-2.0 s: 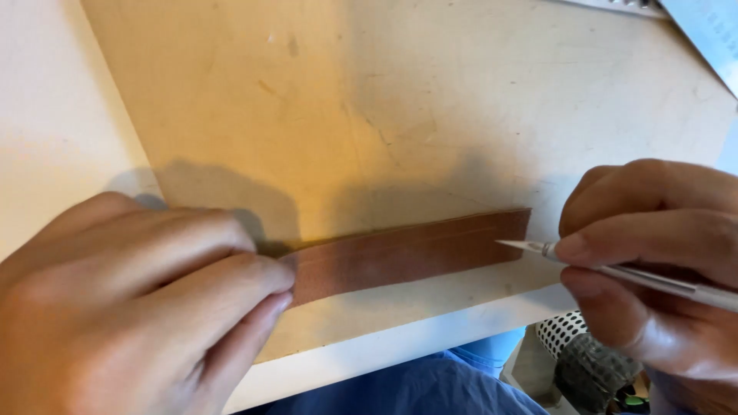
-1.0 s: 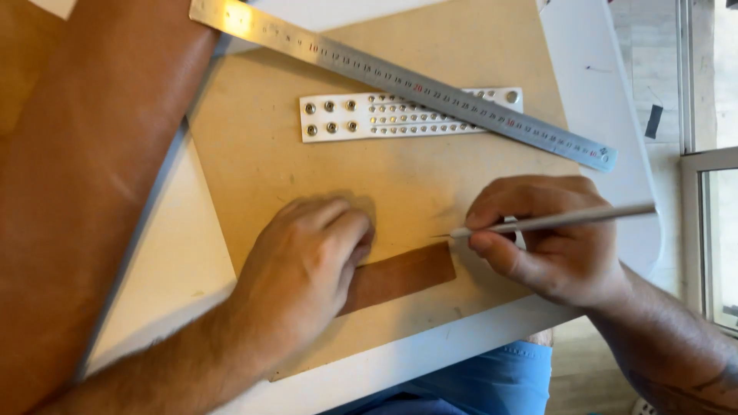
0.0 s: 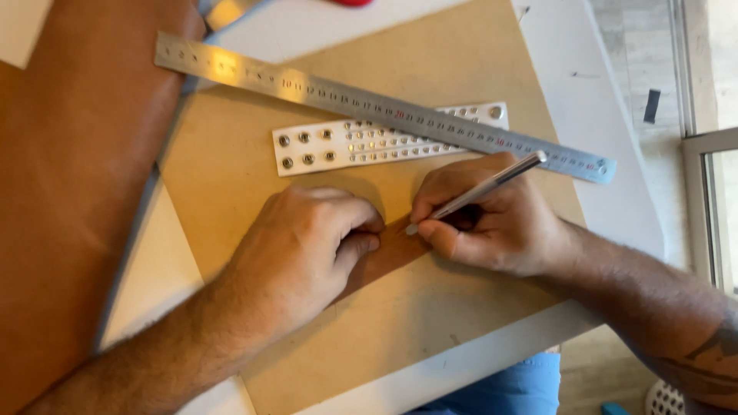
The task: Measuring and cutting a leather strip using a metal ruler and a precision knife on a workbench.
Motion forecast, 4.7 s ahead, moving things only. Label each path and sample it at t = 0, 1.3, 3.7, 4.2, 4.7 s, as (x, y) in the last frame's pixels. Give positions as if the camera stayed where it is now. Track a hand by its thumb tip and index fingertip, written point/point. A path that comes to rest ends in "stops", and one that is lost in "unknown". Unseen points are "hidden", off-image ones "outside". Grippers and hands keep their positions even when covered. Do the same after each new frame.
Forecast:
brown leather strip: (378, 259) (385, 249) (395, 239) (394, 240) (367, 257)
silver precision knife: (473, 195) (467, 215) hidden hidden hidden
left hand: (374, 243)/(374, 234) (369, 244)/(358, 243) (375, 244)/(372, 242) (375, 241)/(376, 236) (348, 255)/(334, 249)

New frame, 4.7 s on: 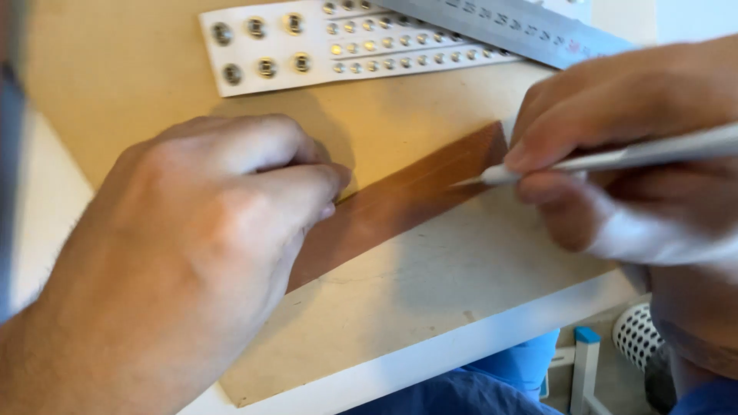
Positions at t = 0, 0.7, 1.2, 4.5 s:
brown leather strip: (375, 213) (277, 267) (275, 267) (270, 268)
silver precision knife: hidden (382, 213) (384, 220) (407, 216)
left hand: (346, 211)/(325, 202) (279, 273)/(220, 269) (274, 268)/(203, 280) (272, 268)/(211, 271)

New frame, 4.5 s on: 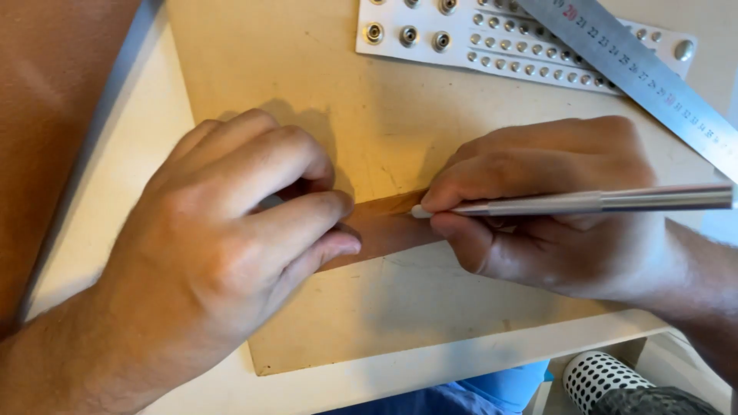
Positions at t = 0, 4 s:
brown leather strip: (376, 231) (408, 228)
silver precision knife: (565, 204) (690, 236)
left hand: (373, 232)/(318, 220) (363, 231)/(327, 245)
right hand: (429, 220)/(436, 208) (660, 242)/(652, 235)

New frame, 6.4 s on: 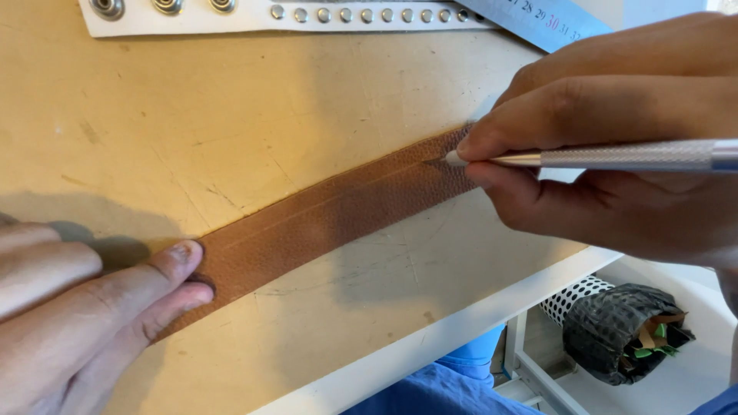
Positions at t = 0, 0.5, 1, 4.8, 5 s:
brown leather strip: hidden hidden (266, 233) (277, 240) (253, 252)
silver precision knife: hidden hidden (551, 216) hidden (560, 239)

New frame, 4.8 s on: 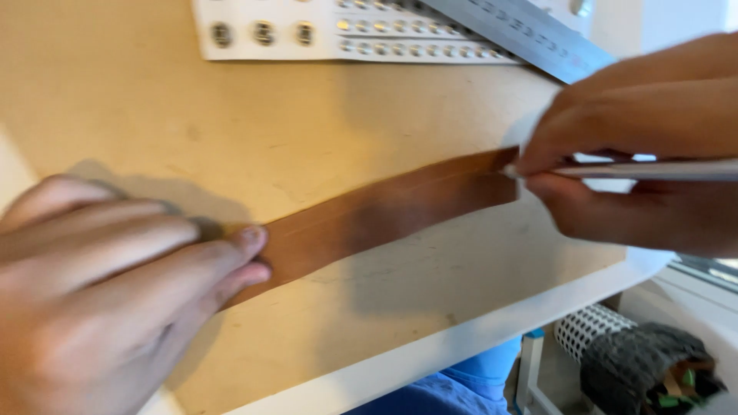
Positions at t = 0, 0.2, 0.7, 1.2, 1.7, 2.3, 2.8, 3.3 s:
brown leather strip: (340, 227) (322, 235) (286, 245) (281, 254) (279, 256) (268, 258) stops
silver precision knife: hidden (577, 230) (462, 228) (450, 271) (441, 272) (420, 281) (420, 276) (424, 274)
left hand: (277, 251)/(238, 251) (275, 243)/(230, 267) (276, 253)/(225, 226) (261, 243)/(244, 251) (247, 245)/(232, 253) (241, 240)/(228, 252) (234, 239)/(228, 257) (230, 235)/(227, 253)

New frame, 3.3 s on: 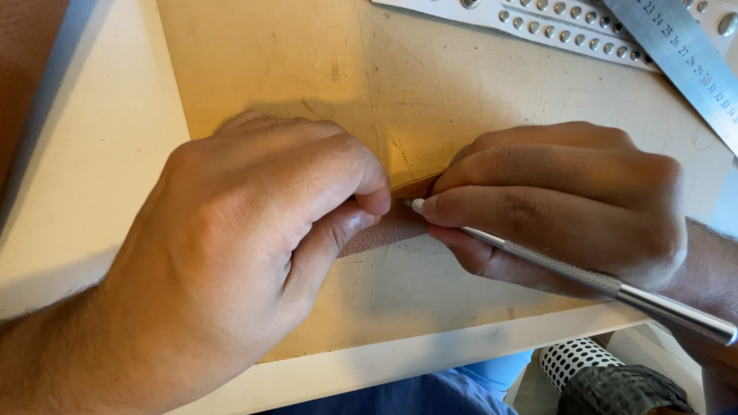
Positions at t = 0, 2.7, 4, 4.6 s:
brown leather strip: (392, 226) (414, 224) (474, 285) (470, 281)
silver precision knife: (571, 271) (602, 304) (601, 409) outside
left hand: (349, 195)/(355, 212) (370, 414)/(376, 403) (422, 320)/(414, 323) (431, 351)/(417, 332)
right hand: (434, 232)/(430, 202) (473, 272)/(473, 223) (502, 347)/(514, 336) (486, 350)/(497, 327)

